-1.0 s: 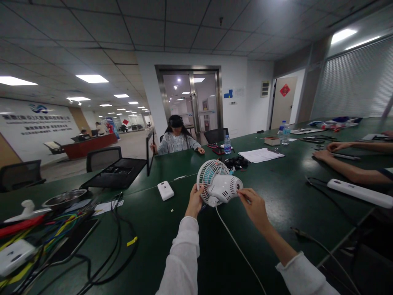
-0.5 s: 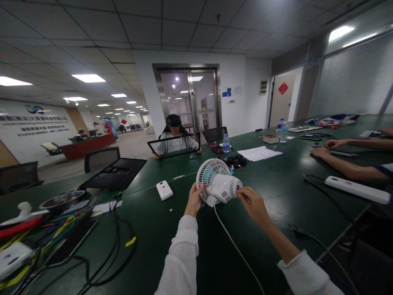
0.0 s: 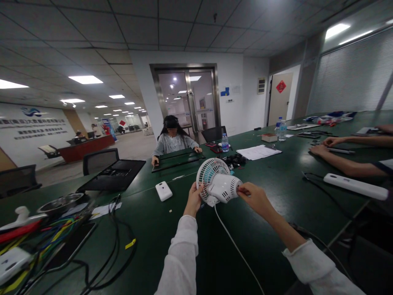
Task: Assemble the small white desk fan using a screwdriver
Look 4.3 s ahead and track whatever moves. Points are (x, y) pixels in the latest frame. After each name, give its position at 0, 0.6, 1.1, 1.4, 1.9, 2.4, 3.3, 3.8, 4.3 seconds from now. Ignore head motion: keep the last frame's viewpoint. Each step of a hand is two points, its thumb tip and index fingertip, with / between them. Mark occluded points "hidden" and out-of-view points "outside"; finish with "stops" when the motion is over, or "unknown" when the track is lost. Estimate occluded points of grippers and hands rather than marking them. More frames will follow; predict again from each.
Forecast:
thin screwdriver with purple handle: hidden hidden hidden hidden (277, 196) (264, 197) (262, 192) (261, 186) (260, 191)
right hand: (239, 192)/(238, 192) (220, 220)/(215, 222) (194, 223)/(193, 220) (223, 256)/(213, 255) (269, 193)/(271, 193) (261, 196)/(262, 195) (259, 191)/(260, 190) (258, 185)/(260, 184) (257, 190)/(258, 190)

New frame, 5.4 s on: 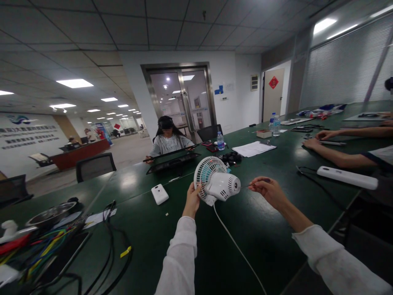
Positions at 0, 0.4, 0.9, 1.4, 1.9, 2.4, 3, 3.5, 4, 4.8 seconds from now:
small white desk fan with blue blades: (216, 182) (216, 182) (234, 190) (243, 182) (243, 182) (243, 177) (244, 178) (243, 180) (237, 184) (238, 192)
thin screwdriver with purple handle: (255, 184) (257, 185) (266, 204) (273, 206) (270, 205) (270, 200) (272, 201) (272, 207) (268, 202) (259, 195)
left hand: (202, 185)/(199, 183) (203, 185)/(201, 183) (224, 189)/(222, 186) (255, 202)/(261, 195) (224, 175)/(225, 173) (223, 176)/(223, 174) (226, 172)/(226, 173) (224, 175)/(226, 176) (218, 177)/(224, 181) (244, 212)/(236, 201)
right hand: (254, 184)/(255, 182) (258, 183)/(259, 183) (248, 182)/(250, 184) (259, 183)/(263, 185) (264, 181)/(267, 184) (262, 170)/(259, 173) (264, 179)/(263, 179) (263, 182)/(261, 183) (257, 175)/(254, 180) (236, 172)/(239, 177)

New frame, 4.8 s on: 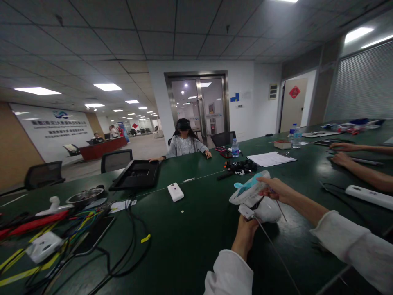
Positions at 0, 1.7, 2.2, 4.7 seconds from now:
small white desk fan with blue blades: (257, 199) (240, 199) (241, 199) hidden
thin screwdriver with purple handle: (279, 205) (285, 237) (264, 221) (273, 193)
left hand: (263, 220)/(253, 208) (250, 228)/(233, 203) (230, 210)/(217, 191) unknown
right hand: (255, 180)/(258, 184) (252, 210)/(256, 207) (252, 222)/(257, 207) (270, 176)/(268, 185)

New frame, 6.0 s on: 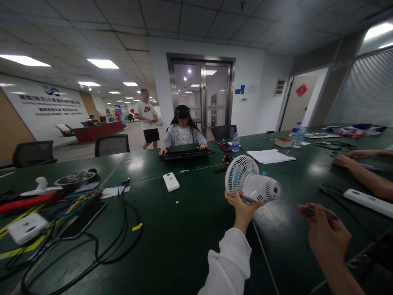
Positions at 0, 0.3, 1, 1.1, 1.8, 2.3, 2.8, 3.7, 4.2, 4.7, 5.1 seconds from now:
small white desk fan with blue blades: (251, 183) (249, 182) (247, 182) (247, 182) (244, 180) stops
thin screwdriver with purple handle: (307, 209) (300, 210) (298, 195) (297, 194) (288, 209) (276, 210) (291, 201) (275, 210) (292, 208) (291, 202) (293, 191)
left hand: (262, 203)/(244, 196) (260, 203)/(242, 196) (256, 203)/(239, 197) (256, 203)/(239, 196) (254, 201)/(238, 195) (253, 199)/(238, 196) (253, 200)/(237, 196) (250, 199)/(236, 196) (253, 201)/(237, 196) stops
right hand: (315, 206)/(314, 210) (305, 208)/(302, 208) (299, 187)/(300, 190) (298, 186)/(299, 190) (287, 213)/(282, 209) (276, 222)/(270, 216) (294, 202)/(289, 200) (274, 217)/(269, 211) (294, 208)/(287, 207) (296, 202)/(291, 201) (293, 185)/(289, 189)

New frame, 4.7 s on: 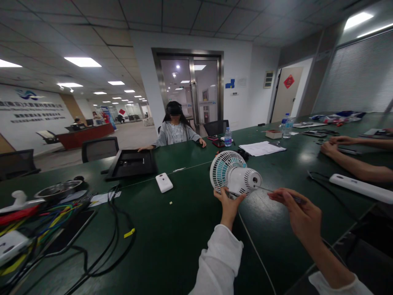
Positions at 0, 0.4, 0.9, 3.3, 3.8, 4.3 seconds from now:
small white desk fan with blue blades: (234, 175) (234, 176) (239, 177) (273, 183) (272, 184) (269, 185)
thin screwdriver with purple handle: (279, 193) (280, 182) (288, 185) hidden (301, 220) (300, 220)
left hand: (244, 195)/(229, 191) (245, 196)/(229, 192) (249, 199)/(231, 193) (254, 196)/(265, 190) (251, 199)/(265, 195) (250, 202)/(264, 199)
right hand: (283, 193)/(279, 192) (280, 177)/(277, 180) (286, 179)/(283, 183) unknown

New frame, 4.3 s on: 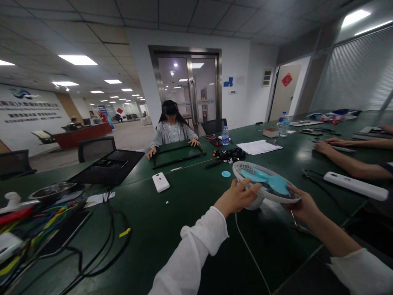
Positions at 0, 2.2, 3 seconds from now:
small white desk fan with blue blades: (263, 185) (224, 179) (227, 179)
thin screwdriver with purple handle: (294, 220) (268, 179) (261, 177)
left hand: (245, 202)/(259, 199) (224, 181)/(216, 188) (228, 184)/(218, 188)
right hand: (284, 187)/(290, 191) (264, 167)/(263, 165) (263, 176)/(261, 177)

